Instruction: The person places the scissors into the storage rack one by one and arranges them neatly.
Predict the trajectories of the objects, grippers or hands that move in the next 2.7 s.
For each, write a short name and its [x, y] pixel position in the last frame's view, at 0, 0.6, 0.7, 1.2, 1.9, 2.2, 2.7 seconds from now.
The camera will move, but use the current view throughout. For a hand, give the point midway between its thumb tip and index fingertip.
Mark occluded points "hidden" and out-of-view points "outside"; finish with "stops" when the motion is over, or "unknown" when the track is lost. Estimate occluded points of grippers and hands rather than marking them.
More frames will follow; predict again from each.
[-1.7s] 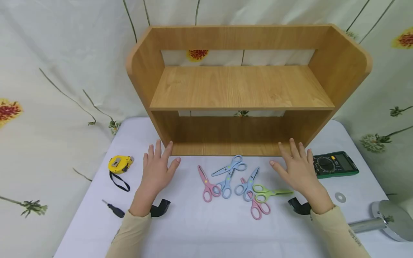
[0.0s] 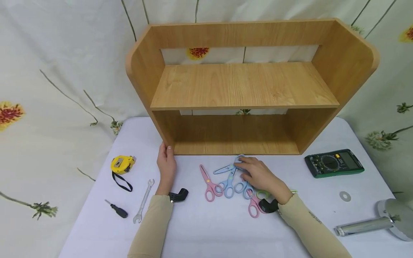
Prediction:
light blue scissors: [231, 168] [234, 167] [234, 170] [237, 173] [234, 168] [215, 151] [180, 88]
right hand: [230, 169] [231, 170] [233, 168] [237, 177] [230, 173] [211, 159] [170, 96]

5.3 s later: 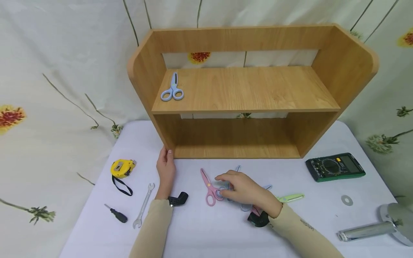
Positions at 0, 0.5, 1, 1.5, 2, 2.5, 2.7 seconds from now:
pink scissors: [210, 187] [209, 189] [214, 182] [216, 183] [208, 158] [206, 81] hidden
right hand: [211, 186] [202, 200] [210, 190] [212, 184] [203, 167] [194, 90] unknown

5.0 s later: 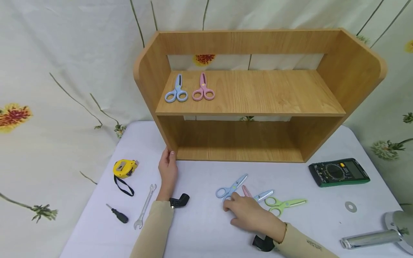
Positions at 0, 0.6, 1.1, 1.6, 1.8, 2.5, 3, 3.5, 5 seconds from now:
light blue scissors: [232, 188] [229, 188] [224, 190] [224, 191] [225, 191] [227, 177] [227, 111] [229, 86] [228, 88]
right hand: [222, 216] [216, 204] [218, 206] [217, 200] [218, 199] [221, 184] [220, 121] [218, 88] [238, 142]

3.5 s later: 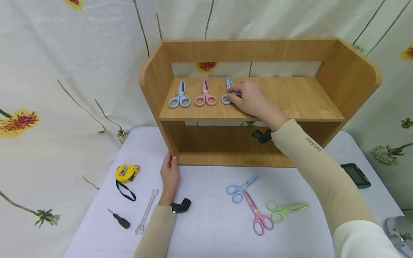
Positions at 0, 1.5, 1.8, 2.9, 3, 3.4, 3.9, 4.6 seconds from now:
light blue scissors: [242, 188] [242, 188] [242, 188] [223, 194] [225, 197] [222, 200] [222, 200] [224, 145]
right hand: [219, 94] [240, 146] [228, 186] [218, 203] [218, 205] [216, 210] [215, 211] [219, 156]

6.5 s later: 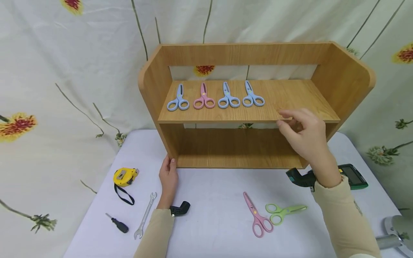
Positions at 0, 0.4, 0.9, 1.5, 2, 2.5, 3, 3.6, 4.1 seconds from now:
pink scissors: [257, 216] [257, 216] [255, 215] [249, 208] [248, 200] [247, 201] [246, 201] [238, 186] [259, 106]
right hand: [269, 119] [256, 173] [245, 224] [241, 214] [239, 204] [238, 209] [238, 209] [232, 193] [249, 115]

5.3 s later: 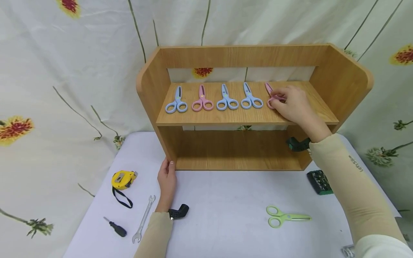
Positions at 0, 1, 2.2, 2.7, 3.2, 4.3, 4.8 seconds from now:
light green scissors: [285, 217] [285, 217] [285, 217] [276, 216] [276, 216] [267, 201] [265, 204]
right hand: [262, 97] [262, 99] [264, 172] [257, 214] [261, 213] [270, 198] [255, 202]

